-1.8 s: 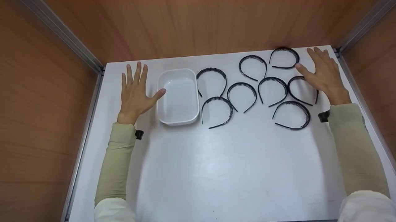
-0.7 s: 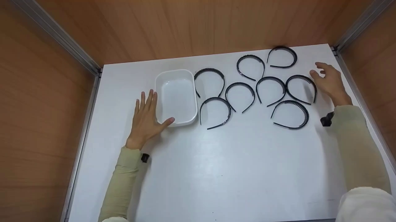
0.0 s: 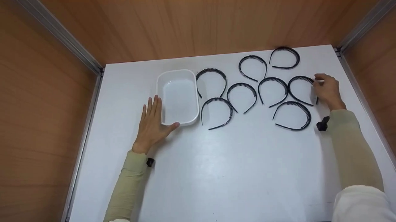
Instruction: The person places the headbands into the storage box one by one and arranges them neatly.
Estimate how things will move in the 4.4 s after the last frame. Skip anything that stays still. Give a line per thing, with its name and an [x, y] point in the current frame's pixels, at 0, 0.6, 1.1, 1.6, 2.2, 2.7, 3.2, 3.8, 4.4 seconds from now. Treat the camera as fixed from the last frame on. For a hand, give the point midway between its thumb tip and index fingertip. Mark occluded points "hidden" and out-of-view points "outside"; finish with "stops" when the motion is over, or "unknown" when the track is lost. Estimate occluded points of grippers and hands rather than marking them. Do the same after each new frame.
black toothed headband: [303, 90] [303, 91] [306, 92] [307, 87] [303, 81] [293, 81] [283, 79] [269, 79] [250, 81]
right hand: [313, 78] [314, 81] [316, 82] [319, 81] [316, 76] [307, 74] [297, 74] [283, 74] [263, 75]

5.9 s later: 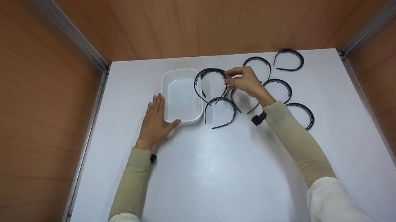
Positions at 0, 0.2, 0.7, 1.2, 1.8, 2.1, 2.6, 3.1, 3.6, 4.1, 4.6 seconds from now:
black toothed headband: [210, 84] [205, 86] [194, 89] [185, 92] [181, 96] [181, 97] [182, 98] [183, 97] [186, 104] stops
right hand: [222, 78] [217, 79] [205, 82] [196, 85] [188, 88] [187, 88] [188, 87] [189, 86] [189, 87] [194, 86] [210, 86]

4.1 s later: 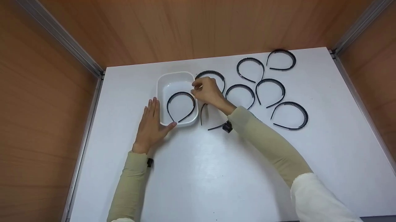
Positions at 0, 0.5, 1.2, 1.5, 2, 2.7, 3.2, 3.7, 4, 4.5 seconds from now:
right hand: [189, 88] [204, 88] [232, 91] [246, 90] [270, 90] [295, 97] [304, 107] [303, 114] stops

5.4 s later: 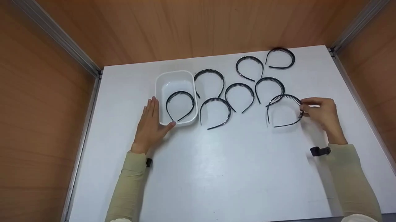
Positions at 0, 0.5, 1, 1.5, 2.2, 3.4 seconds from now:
black toothed headband: [285, 110] [280, 108] [271, 105] [260, 102] [243, 99] [211, 95]
right hand: [299, 105] [292, 100] [283, 94] [271, 89] [253, 86] [218, 81]

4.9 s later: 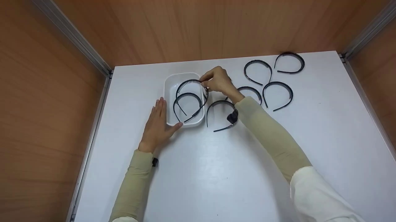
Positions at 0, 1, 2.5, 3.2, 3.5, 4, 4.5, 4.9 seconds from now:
black toothed headband: [192, 98] [186, 103] [186, 104] stops
right hand: [198, 82] [189, 88] [190, 90] [191, 87] [193, 86] [201, 83] [216, 78] [233, 74]

